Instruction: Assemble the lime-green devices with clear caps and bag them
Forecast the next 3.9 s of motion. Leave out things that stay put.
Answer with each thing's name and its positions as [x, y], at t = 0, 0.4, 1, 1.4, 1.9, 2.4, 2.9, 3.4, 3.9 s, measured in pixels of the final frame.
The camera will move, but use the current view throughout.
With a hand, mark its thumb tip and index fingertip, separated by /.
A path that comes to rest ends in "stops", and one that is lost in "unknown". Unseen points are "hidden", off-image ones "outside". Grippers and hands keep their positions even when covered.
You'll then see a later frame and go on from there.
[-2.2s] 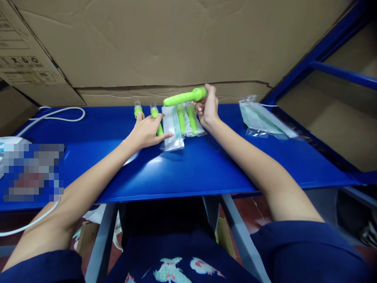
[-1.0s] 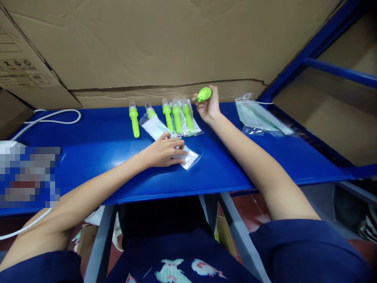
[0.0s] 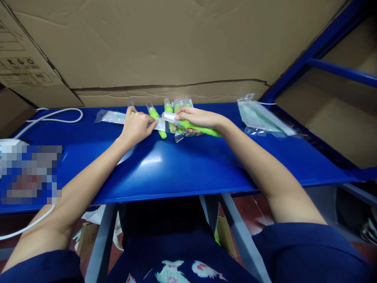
lime-green device with clear cap: [190, 124] [184, 122] [185, 121] [185, 119] [176, 106] [168, 115] [151, 128] [139, 140] [145, 137]
clear plastic bag with paper insert: [127, 119] [127, 120] [134, 142] [136, 144] [132, 140] [133, 141] [135, 144] [135, 144] [141, 145]
left hand: [157, 122]/[156, 126] [159, 121]/[160, 123] [158, 124]/[156, 116] [163, 127]/[157, 125] [155, 118]/[154, 114] [157, 120]/[155, 113] [161, 123]/[160, 113] [159, 126]/[157, 115] [158, 114]/[154, 108]
right hand: [171, 118]/[174, 120] [173, 130]/[177, 120] [173, 131]/[170, 119] [168, 131]/[163, 120] [182, 98]/[183, 94] [178, 98]/[185, 111] [169, 105]/[173, 107] [162, 126]/[161, 125] [159, 121]/[159, 111]

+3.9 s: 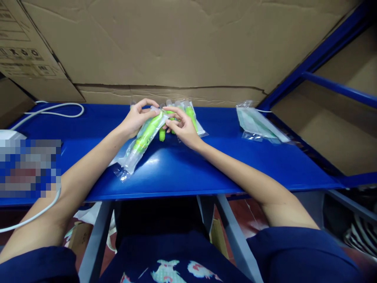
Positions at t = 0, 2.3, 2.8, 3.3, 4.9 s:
lime-green device with clear cap: [147, 135] [216, 104] [251, 95] [227, 123] [206, 114]
clear plastic bag with paper insert: [143, 143] [215, 110] [250, 99] [229, 130] [206, 125]
left hand: [161, 113]/[157, 107] [162, 129]/[164, 127] stops
right hand: [162, 120]/[162, 111] [218, 114]/[215, 111] [270, 86]/[276, 90] [225, 105]/[227, 115] [230, 118]/[234, 117]

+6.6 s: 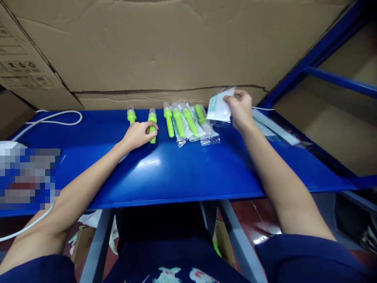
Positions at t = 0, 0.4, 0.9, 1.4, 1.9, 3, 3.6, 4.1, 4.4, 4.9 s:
lime-green device with clear cap: [203, 119] [203, 119] [203, 119] [203, 119] [203, 119] [203, 119] [205, 120] [207, 120] [213, 121] [218, 121]
clear plastic bag with paper insert: [205, 127] [205, 127] [205, 127] [205, 127] [205, 127] [205, 127] [208, 126] [210, 126] [213, 122] [219, 122]
lime-green device with clear cap: [153, 126] [151, 118] [156, 114] [184, 129] [197, 117] [198, 110] [179, 123] [169, 108] stops
clear plastic bag with paper insert: [214, 113] [200, 110] [165, 150] [159, 146] [153, 148] [144, 150] [147, 157] [144, 149] stops
left hand: [154, 132]/[157, 130] [155, 125]/[157, 124] [161, 125]/[162, 123] [176, 144]/[181, 138] [155, 136]/[147, 132] [163, 140]/[160, 135] [167, 144]/[165, 143] [161, 129]/[162, 128] stops

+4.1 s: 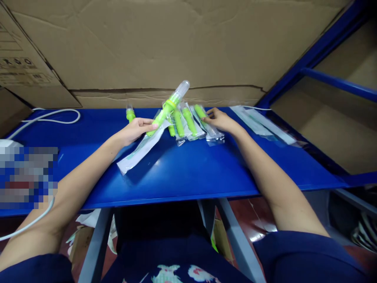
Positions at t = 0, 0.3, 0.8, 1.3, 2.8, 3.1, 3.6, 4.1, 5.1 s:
lime-green device with clear cap: [206, 119] [212, 121] [217, 120] [200, 123] hidden hidden [191, 120] stops
clear plastic bag with paper insert: [209, 126] [212, 122] [218, 122] [203, 125] hidden hidden [192, 120] stops
lime-green device with clear cap: [168, 108] [166, 106] [168, 107] [166, 105] [169, 126] [170, 126] [164, 129] [165, 122] [145, 127]
clear plastic bag with paper insert: [143, 148] [143, 147] [143, 148] [144, 147] [146, 150] [144, 147] [138, 143] [144, 147] [149, 126]
left hand: [161, 128]/[162, 128] [161, 126]/[161, 127] [161, 126]/[163, 128] [161, 124]/[161, 126] [169, 134]/[168, 125] [166, 133]/[166, 122] [167, 136]/[169, 123] [174, 128]/[172, 115] [174, 105]/[168, 100]
right hand: [202, 120]/[205, 115] [222, 125]/[215, 121] [211, 122]/[212, 115] [199, 122]/[199, 118] [181, 113]/[185, 115] [179, 120]/[184, 116] [177, 123]/[180, 121] [183, 114]/[185, 109] [166, 100]/[168, 102]

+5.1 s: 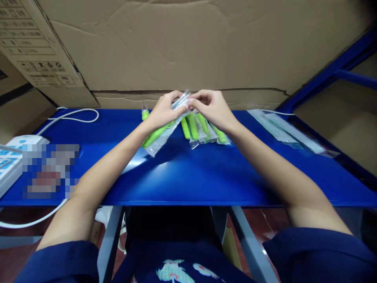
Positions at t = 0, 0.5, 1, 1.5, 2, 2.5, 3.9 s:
lime-green device with clear cap: [162, 128] [161, 143] [160, 153] [154, 156] [153, 160] [154, 156] [161, 155]
clear plastic bag with paper insert: [166, 127] [164, 145] [163, 156] [156, 158] [155, 162] [157, 158] [164, 159]
left hand: [194, 107]/[187, 102] [179, 117]/[173, 110] [182, 131]/[178, 118] [173, 141]/[182, 119] [179, 149]/[185, 124] [180, 146]/[187, 122] [186, 126]/[185, 128]
right hand: [186, 102]/[187, 104] [178, 111]/[182, 116] [181, 122]/[187, 123] [181, 139]/[176, 128] [185, 127]/[186, 126] [192, 129]/[193, 127] [181, 125]/[185, 117]

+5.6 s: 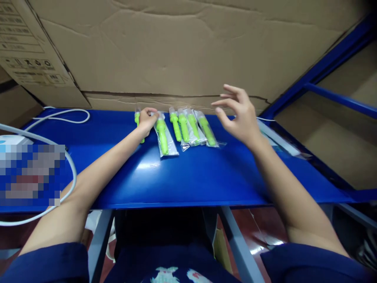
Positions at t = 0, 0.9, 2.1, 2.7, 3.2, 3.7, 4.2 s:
lime-green device with clear cap: [175, 124] [175, 124] [144, 101] [173, 124] [181, 136] [190, 114] [199, 108]
clear plastic bag with paper insert: [266, 138] [255, 130] [167, 123] [177, 147] [179, 148] [177, 144] [177, 141]
right hand: [217, 110]/[211, 107] [258, 139]/[255, 137] [196, 121]/[189, 124] [180, 118]/[178, 115] [190, 114]/[190, 109] [208, 102]/[207, 107] [221, 97]/[213, 105]

